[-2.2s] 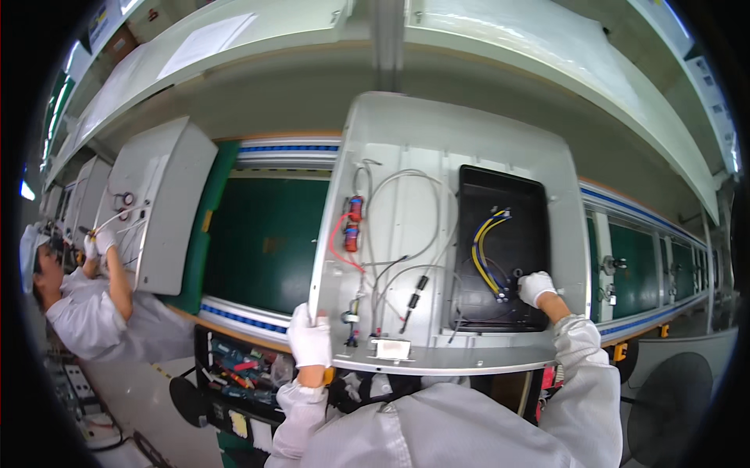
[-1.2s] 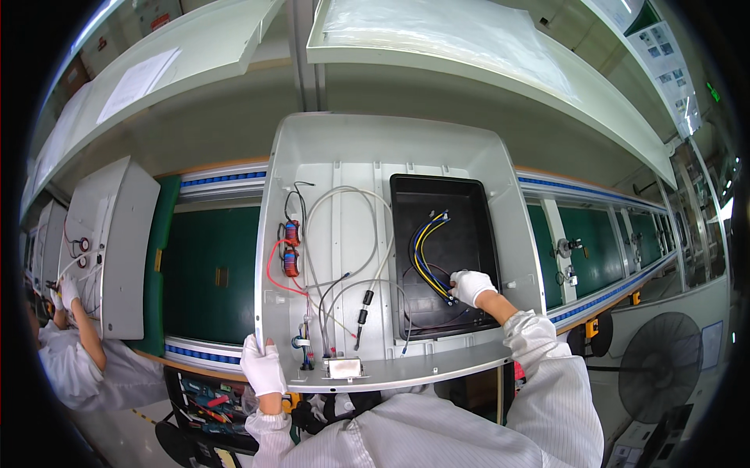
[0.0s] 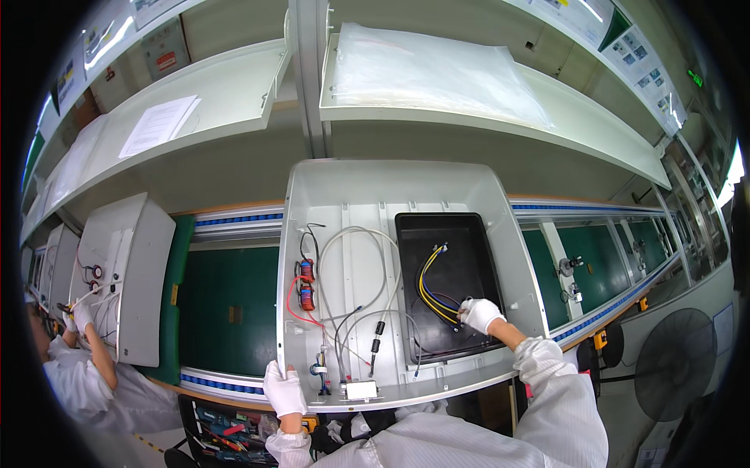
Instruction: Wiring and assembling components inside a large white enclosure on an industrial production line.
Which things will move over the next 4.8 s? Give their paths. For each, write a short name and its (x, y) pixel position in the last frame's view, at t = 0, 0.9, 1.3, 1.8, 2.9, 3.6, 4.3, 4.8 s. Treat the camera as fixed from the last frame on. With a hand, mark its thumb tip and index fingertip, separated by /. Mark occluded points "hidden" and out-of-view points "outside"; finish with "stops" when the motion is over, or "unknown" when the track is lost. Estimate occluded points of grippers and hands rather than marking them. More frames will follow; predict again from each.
yellow-green ground wire: (424, 287) (446, 365) (408, 360) (394, 377) (417, 382) (424, 370) (408, 368) (408, 368)
left hand: (289, 369)/(287, 368) (322, 380)/(315, 359) (362, 391)/(366, 386) (362, 391)/(357, 381) (294, 373)/(282, 343) (294, 374)/(277, 342) (291, 375)/(279, 342) (293, 372)/(284, 346)
right hand: (462, 316)/(464, 313) (461, 280)/(449, 286) (447, 305)/(448, 290) (405, 383)/(395, 380) (439, 386)/(432, 385) (452, 372)/(441, 370) (474, 320)/(480, 318) (477, 323)/(480, 321)

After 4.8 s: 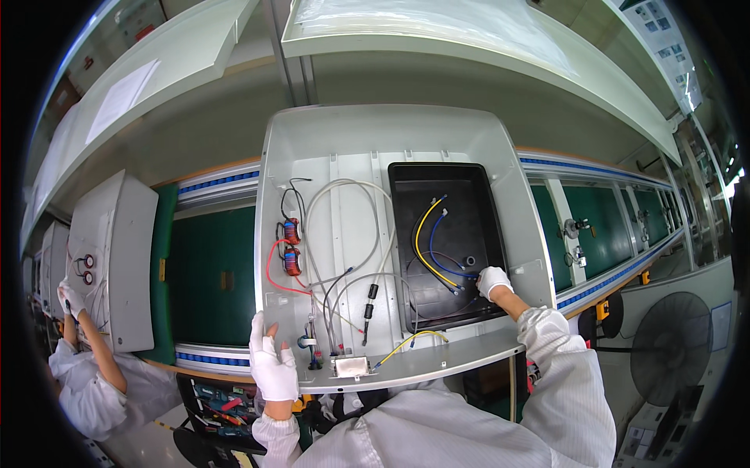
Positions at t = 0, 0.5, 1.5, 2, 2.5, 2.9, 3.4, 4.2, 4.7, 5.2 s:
left hand: (279, 348)/(267, 320) (283, 348)/(267, 319) (274, 347)/(264, 316) (285, 348)/(273, 322) (279, 350)/(268, 319) (280, 347)/(272, 320) (284, 346)/(278, 327) (280, 348)/(274, 326) (277, 348)/(266, 319) (284, 348)/(280, 331)
right hand: (478, 284)/(481, 282) (479, 282)/(482, 280) (478, 286)/(479, 283) (395, 336)/(394, 333) (382, 367)/(379, 363) (390, 370)/(380, 367) (381, 371)/(378, 367) (439, 300)/(449, 302) (475, 279)/(479, 278) (474, 282)/(476, 276)

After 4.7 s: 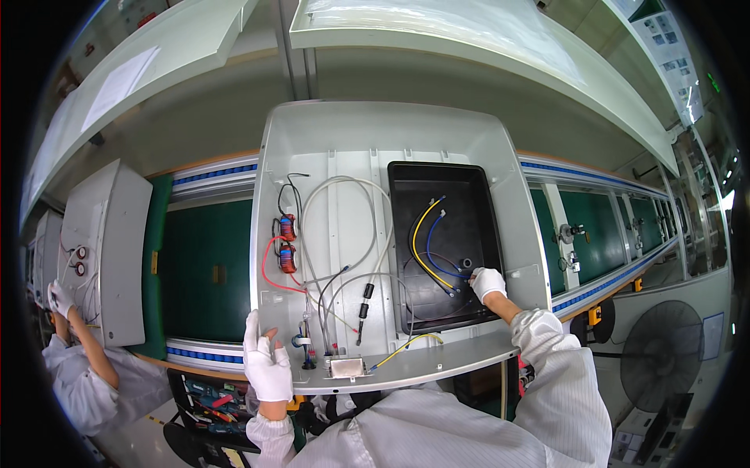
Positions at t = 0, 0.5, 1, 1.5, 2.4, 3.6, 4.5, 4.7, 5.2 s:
left hand: (270, 347)/(261, 318) (278, 348)/(274, 330) (271, 349)/(263, 316) (273, 347)/(265, 319) (275, 345)/(269, 323) (274, 346)/(263, 318) stops
right hand: (471, 281)/(474, 280) (469, 284)/(471, 278) (380, 359)/(376, 356) (378, 368)/(373, 363) (391, 369)/(379, 368) (375, 370)/(372, 367) (374, 372)/(374, 366) (377, 370)/(375, 364) (379, 364)/(374, 363)

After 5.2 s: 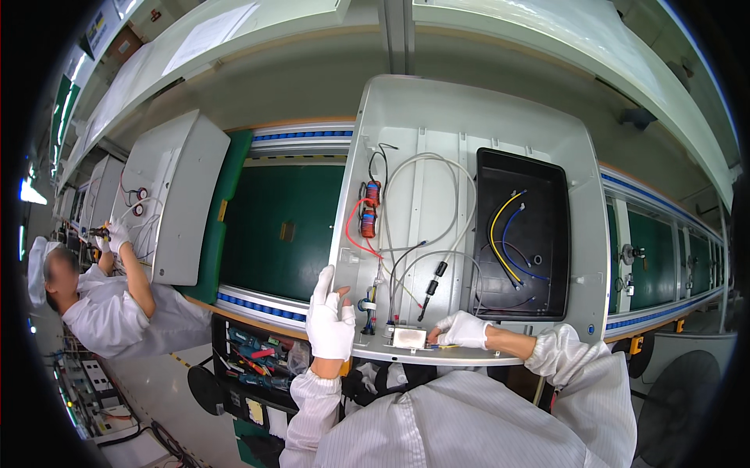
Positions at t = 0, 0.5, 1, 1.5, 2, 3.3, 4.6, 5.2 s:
teal electric screwdriver: hidden hidden hidden hidden hidden (272, 351) (355, 345) (439, 215)
right hand: (435, 343)/(430, 341) (440, 343)/(431, 341) (441, 344)/(432, 345) (428, 343)/(418, 343) (425, 330)/(416, 327) (463, 301)/(465, 303) (366, 333)/(338, 326) (430, 208)/(428, 201)

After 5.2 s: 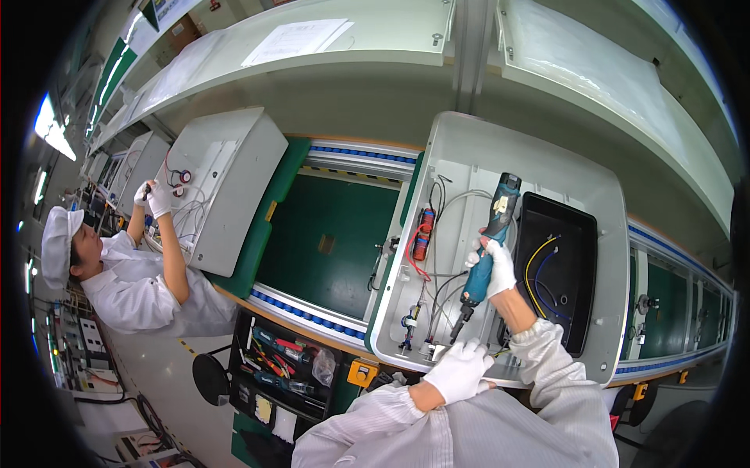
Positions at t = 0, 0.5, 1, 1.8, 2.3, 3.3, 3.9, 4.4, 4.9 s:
teal electric screwdriver: (489, 248) (455, 264) (450, 271) (469, 256) (486, 279) (500, 261) (271, 352) (277, 376) hidden
left hand: (493, 384)/(483, 363) (499, 383)/(476, 364) (500, 384)/(475, 363) (506, 383)/(499, 372) (500, 385)/(500, 381) (503, 374)/(504, 340) (297, 363)/(305, 379) (301, 383)/(305, 390) (308, 348)/(299, 339)
right hand: (482, 241)/(481, 234) (450, 258)/(445, 256) (440, 266)/(441, 267) (460, 250)/(462, 252) (477, 273)/(477, 272) (498, 248)/(492, 255) (493, 287)/(491, 271) (518, 296)/(519, 290) (547, 299)/(549, 296)

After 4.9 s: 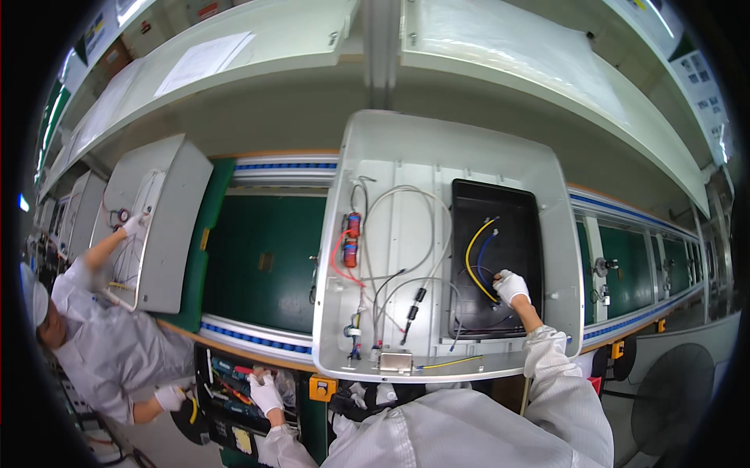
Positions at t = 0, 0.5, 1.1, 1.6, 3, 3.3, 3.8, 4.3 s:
left hand: (265, 372)/(255, 364) (332, 326)/(310, 296) stops
right hand: (495, 282)/(497, 278) (470, 284)/(476, 280) (480, 223)/(485, 216) (484, 228)/(488, 229) (425, 363)/(426, 359) (420, 365)/(419, 363) (420, 365)/(418, 363) (487, 233)/(493, 231)

